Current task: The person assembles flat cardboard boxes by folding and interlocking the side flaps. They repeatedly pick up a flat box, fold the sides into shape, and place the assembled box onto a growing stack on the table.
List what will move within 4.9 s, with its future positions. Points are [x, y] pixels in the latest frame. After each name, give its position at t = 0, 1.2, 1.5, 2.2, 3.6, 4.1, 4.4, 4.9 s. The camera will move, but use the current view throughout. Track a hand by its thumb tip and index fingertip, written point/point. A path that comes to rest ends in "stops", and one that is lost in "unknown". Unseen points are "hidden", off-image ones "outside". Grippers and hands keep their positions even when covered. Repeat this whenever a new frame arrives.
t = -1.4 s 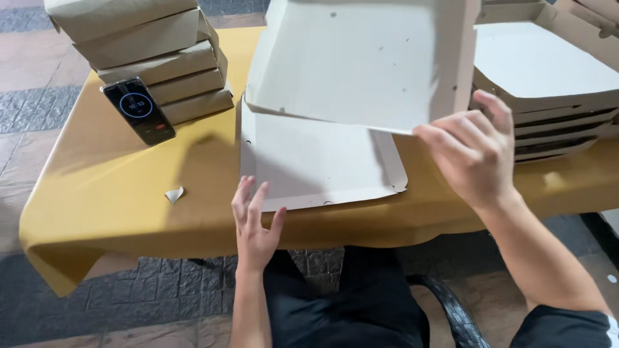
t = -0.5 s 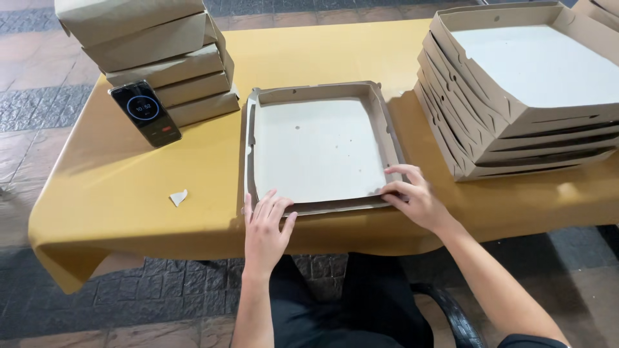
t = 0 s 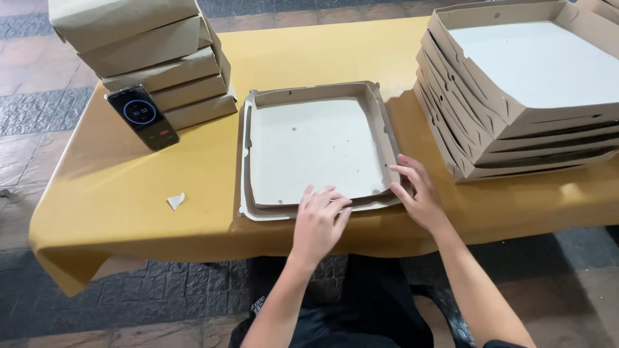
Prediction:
brown cardboard tray with white inside: [315, 148] [316, 149] [314, 150] [313, 155] [320, 168] [336, 172] [329, 160] [315, 163]
left hand: [352, 211]/[350, 203] [381, 191]/[383, 187] [334, 191]/[337, 185] [250, 193]/[252, 196] [227, 182]/[245, 169] [235, 189]/[251, 193] [239, 206]/[249, 208] [290, 244]/[286, 242]
right hand: [391, 184]/[390, 168] [405, 184]/[396, 167] [392, 186]/[385, 178] [267, 208]/[262, 201] [314, 242]/[300, 248] [391, 242]/[377, 252] [431, 210]/[418, 208] [427, 154]/[423, 143]

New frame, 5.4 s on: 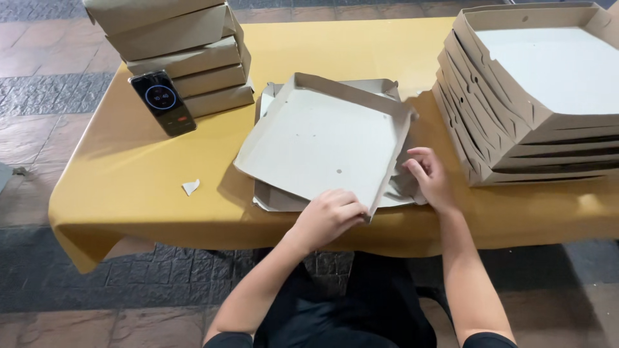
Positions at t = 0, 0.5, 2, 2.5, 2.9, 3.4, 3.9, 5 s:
brown cardboard tray with white inside: [324, 143] [331, 138] [319, 143] [313, 143] [315, 142] [318, 143] [325, 144] [338, 143]
left hand: [364, 218]/[365, 211] [401, 194]/[400, 187] [263, 179]/[273, 177] [261, 179]/[265, 183] [270, 177]/[272, 178] [273, 182]/[273, 174] [306, 192]/[292, 178] [322, 211]/[298, 178]
right hand: [410, 161]/[410, 151] [400, 168]/[407, 151] [348, 193]/[344, 184] [307, 204]/[305, 194] [311, 211]/[304, 196] [313, 209]/[307, 191] [370, 184]/[372, 168] [424, 180]/[426, 165]

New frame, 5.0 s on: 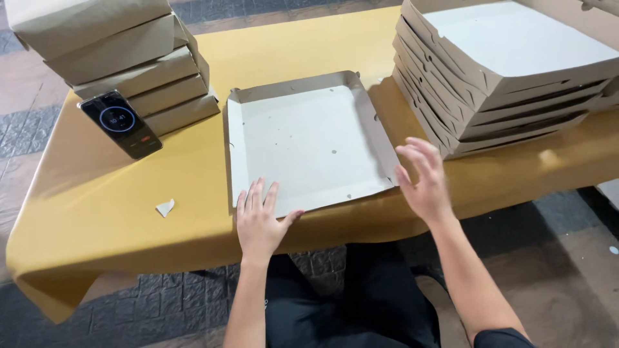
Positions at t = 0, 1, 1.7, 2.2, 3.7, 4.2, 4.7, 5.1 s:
brown cardboard tray with white inside: [308, 143] [298, 157] [298, 157] [298, 157] hidden hidden hidden hidden
brown cardboard tray with white inside: [513, 37] [547, 47] [347, 80] [306, 127] [301, 144] stops
left hand: [305, 214]/[276, 185] [302, 212]/[275, 185] [302, 212]/[272, 182] [284, 205]/[237, 191] [284, 206]/[264, 208] stops
right hand: [398, 166]/[397, 151] [495, 82]/[517, 73] [405, 158]/[405, 151] [388, 167]/[388, 158] [380, 173]/[381, 167] stops

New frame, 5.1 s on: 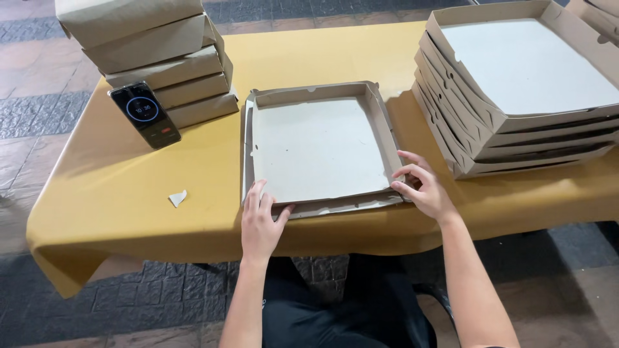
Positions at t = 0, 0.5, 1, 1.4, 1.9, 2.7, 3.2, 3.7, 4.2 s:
brown cardboard tray with white inside: [318, 148] [318, 148] [319, 149] [318, 148] [318, 149] [317, 148] [312, 151] [312, 151] [325, 163]
left hand: [292, 206]/[273, 208] [289, 208]/[271, 208] [341, 201]/[337, 195] [389, 191]/[387, 187] [389, 184]/[391, 179] [246, 191]/[257, 189] [248, 194]/[253, 197] [244, 189]/[254, 194] [246, 192]/[262, 192]
right hand: [393, 184]/[394, 177] [394, 186]/[392, 171] [392, 188]/[393, 172] [392, 189]/[393, 171] [394, 186]/[393, 170] [415, 188]/[393, 174] [345, 196]/[338, 190] [300, 206]/[290, 203] [338, 224]/[324, 228]

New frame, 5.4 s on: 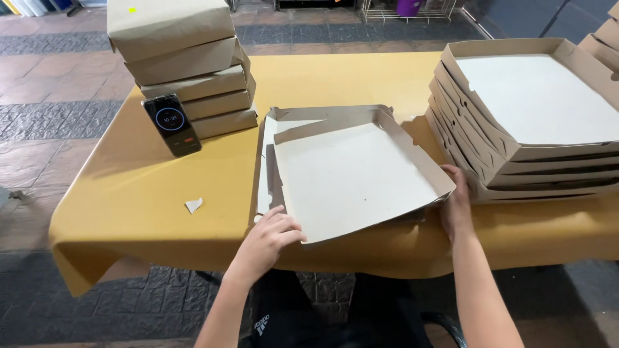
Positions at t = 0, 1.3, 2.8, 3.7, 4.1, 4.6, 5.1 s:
brown cardboard tray with white inside: [356, 176] [330, 167] [334, 163] stops
left hand: [297, 237]/[298, 240] [397, 218]/[399, 218] [304, 196]/[306, 194] [268, 199]/[267, 203] [273, 195]/[272, 200] [269, 198]/[272, 200] [279, 196]/[272, 197]
right hand: [444, 179]/[442, 166] [410, 191]/[407, 179] [411, 189]/[409, 180] [278, 218]/[276, 211] [280, 215]/[278, 211] [283, 213]/[276, 209] [286, 214]/[278, 211]

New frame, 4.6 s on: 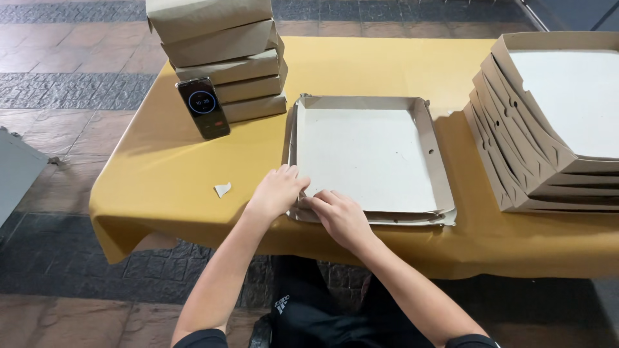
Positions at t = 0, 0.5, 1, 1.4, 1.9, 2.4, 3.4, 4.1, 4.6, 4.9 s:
brown cardboard tray with white inside: [571, 99] [571, 99] [571, 99] [571, 99] [571, 99] [571, 99] [571, 99] [599, 96] [606, 78] [610, 65]
left hand: [298, 189]/[300, 190] [308, 188]/[301, 188] [322, 202]/[303, 191] [320, 215]/[299, 193] [315, 214]/[300, 192] stops
right hand: [314, 207]/[307, 203] [316, 208]/[308, 205] [349, 203]/[348, 191] [406, 201]/[414, 187] [410, 214]/[416, 195] [428, 224]/[433, 208] [579, 153]/[586, 142] [582, 129]/[575, 142] [598, 109]/[603, 125] [601, 109]/[611, 118]

